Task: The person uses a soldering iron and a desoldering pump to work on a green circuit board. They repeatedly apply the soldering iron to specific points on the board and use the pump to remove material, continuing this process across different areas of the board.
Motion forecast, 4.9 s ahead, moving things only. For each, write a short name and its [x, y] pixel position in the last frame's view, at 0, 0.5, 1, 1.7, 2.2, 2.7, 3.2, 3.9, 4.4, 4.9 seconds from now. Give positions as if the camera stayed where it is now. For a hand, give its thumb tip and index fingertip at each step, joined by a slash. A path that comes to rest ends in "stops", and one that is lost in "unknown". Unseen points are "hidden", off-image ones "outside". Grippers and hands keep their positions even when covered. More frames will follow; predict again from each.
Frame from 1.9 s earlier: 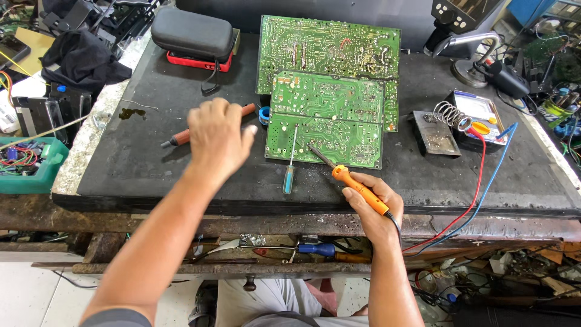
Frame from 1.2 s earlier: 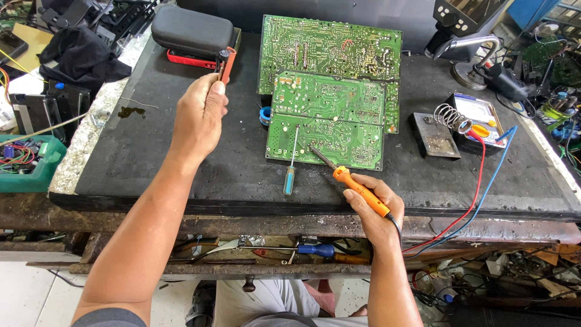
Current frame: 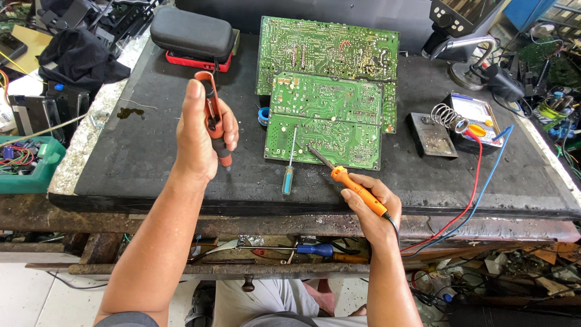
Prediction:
orange soldering iron: [352, 184] [351, 185] [352, 185] [352, 185] [377, 188] [361, 185] [358, 179] [358, 179] [357, 178] [362, 175]
red desoldering pump: [215, 125] [238, 114] [284, 106] [287, 107] [338, 144] [278, 184] [274, 173] [269, 116] [282, 107] [282, 105]
left hand: [192, 83]/[231, 129] [243, 104]/[248, 97] [298, 109]/[301, 104] [299, 109]/[301, 101] [342, 146]/[345, 139] [248, 156]/[286, 197] [267, 155]/[288, 152] [285, 117]/[286, 110] [298, 110]/[297, 104] [298, 108]/[298, 102]
right hand: [343, 191]/[352, 175] [342, 191]/[352, 176] [343, 191]/[353, 176] [343, 191]/[353, 176] [377, 191]/[383, 182] [357, 186]/[364, 177] [353, 181]/[360, 170] [351, 182]/[359, 169] [352, 186]/[360, 170] [359, 178]/[364, 167]

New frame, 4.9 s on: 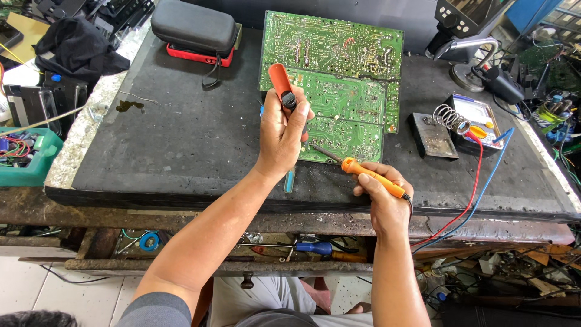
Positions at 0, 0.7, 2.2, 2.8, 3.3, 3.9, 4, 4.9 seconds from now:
orange soldering iron: [365, 174] [366, 169] [364, 171] [363, 172] [363, 174] [415, 161] [411, 159] [382, 185]
red desoldering pump: [289, 101] [291, 103] [294, 102] [298, 99] [314, 116] [259, 134] [268, 136] [269, 140]
left hand: [304, 104]/[303, 98] [305, 107]/[306, 101] [307, 108]/[310, 98] [312, 105]/[314, 94] [330, 130]/[334, 118] [273, 124]/[267, 111] [283, 127]/[273, 112] [289, 134]/[286, 126]
right hand: [362, 176]/[366, 165] [363, 172]/[366, 161] [359, 175]/[364, 163] [358, 177]/[364, 165] [356, 176]/[362, 168] [401, 162]/[414, 151] [391, 162]/[409, 148] [378, 183]/[385, 176]

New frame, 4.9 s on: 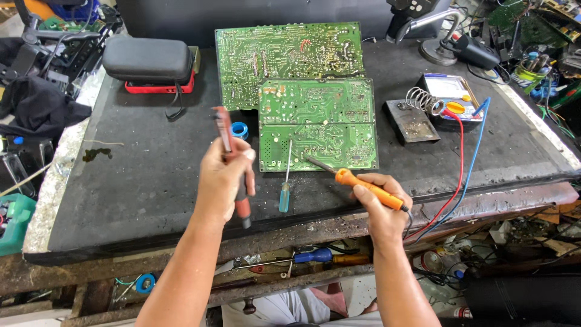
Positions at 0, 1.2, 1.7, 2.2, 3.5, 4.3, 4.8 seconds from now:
red desoldering pump: [233, 165] [286, 209] [289, 203] [288, 201] [286, 203] [277, 197] [243, 106]
small teal-handled screwdriver: [286, 184] [298, 177] [301, 172] [302, 171] [301, 174] [294, 187] [240, 89]
left hand: [252, 155]/[248, 147] [292, 220]/[290, 206] [295, 220]/[291, 204] [295, 220]/[291, 204] [290, 218]/[291, 208] [279, 216]/[286, 205] [242, 125]/[231, 115]

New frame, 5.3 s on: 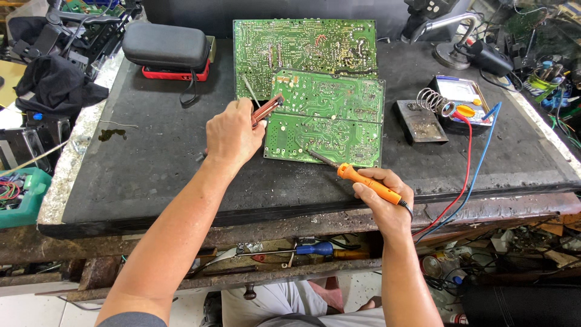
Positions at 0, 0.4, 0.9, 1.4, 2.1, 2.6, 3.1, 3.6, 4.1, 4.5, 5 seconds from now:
orange soldering iron: [360, 180] [359, 182] [358, 181] [359, 181] [357, 182] [356, 182] [380, 175] [367, 177] [386, 173] [395, 156] [392, 175]
red desoldering pump: [260, 114] [237, 95] [261, 129] [269, 154] [283, 110] [286, 113] [303, 147] [286, 202] [255, 166] [257, 169] [250, 173]
small teal-handled screwdriver: [251, 93] [236, 108] stops
left hand: [261, 126]/[249, 116] [250, 97]/[246, 97] [255, 112]/[278, 125] [267, 131]/[281, 129] [298, 114]/[298, 104] [300, 118]/[300, 107] [316, 153]/[322, 142] [283, 185]/[301, 217] [269, 158]/[265, 151] [269, 155]/[267, 151] [257, 160]/[255, 156]
right hand: [357, 185]/[364, 172] [354, 187]/[362, 174] [354, 187]/[361, 175] [354, 187]/[362, 173] [351, 187]/[360, 173] [352, 186]/[360, 172] [381, 178]/[388, 169] [363, 179]/[371, 169] [382, 172]/[390, 165] [392, 157]/[400, 151] [388, 175]/[397, 168]

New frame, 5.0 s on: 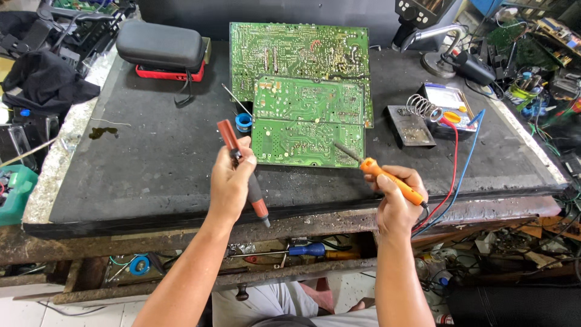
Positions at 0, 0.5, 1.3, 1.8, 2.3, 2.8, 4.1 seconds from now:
red desoldering pump: [245, 173] [231, 107] [195, 91] [267, 126] [309, 149] [313, 151] [317, 154]
small teal-handled screwdriver: [237, 101] [245, 113] [217, 94] [288, 124] [319, 158] hidden [292, 196]
left hand: [252, 159]/[251, 156] [241, 123]/[235, 117] [214, 96]/[209, 88] [275, 141]/[275, 139] [308, 163]/[302, 168] [306, 165]/[302, 165] [314, 166]/[304, 166]

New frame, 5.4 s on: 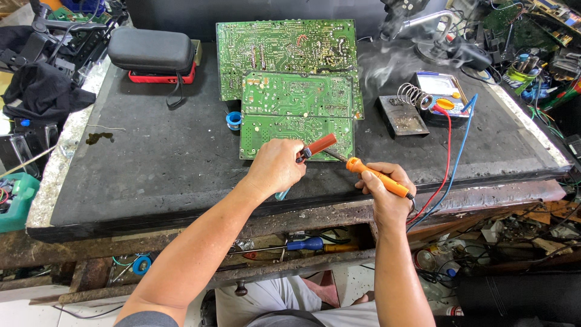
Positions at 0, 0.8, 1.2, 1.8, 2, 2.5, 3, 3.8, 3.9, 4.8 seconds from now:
red desoldering pump: [308, 152] [305, 147] [305, 148] [305, 145] [303, 146] [306, 151] [307, 151] [308, 153] [308, 152] [287, 135]
left hand: [302, 166]/[296, 164] [301, 162]/[296, 160] [300, 159]/[296, 160] [301, 157]/[296, 158] [301, 159]/[296, 160] [301, 164]/[296, 164] [301, 165]/[296, 165] [300, 166]/[295, 168] [300, 166]/[295, 168] [283, 150]/[282, 148]

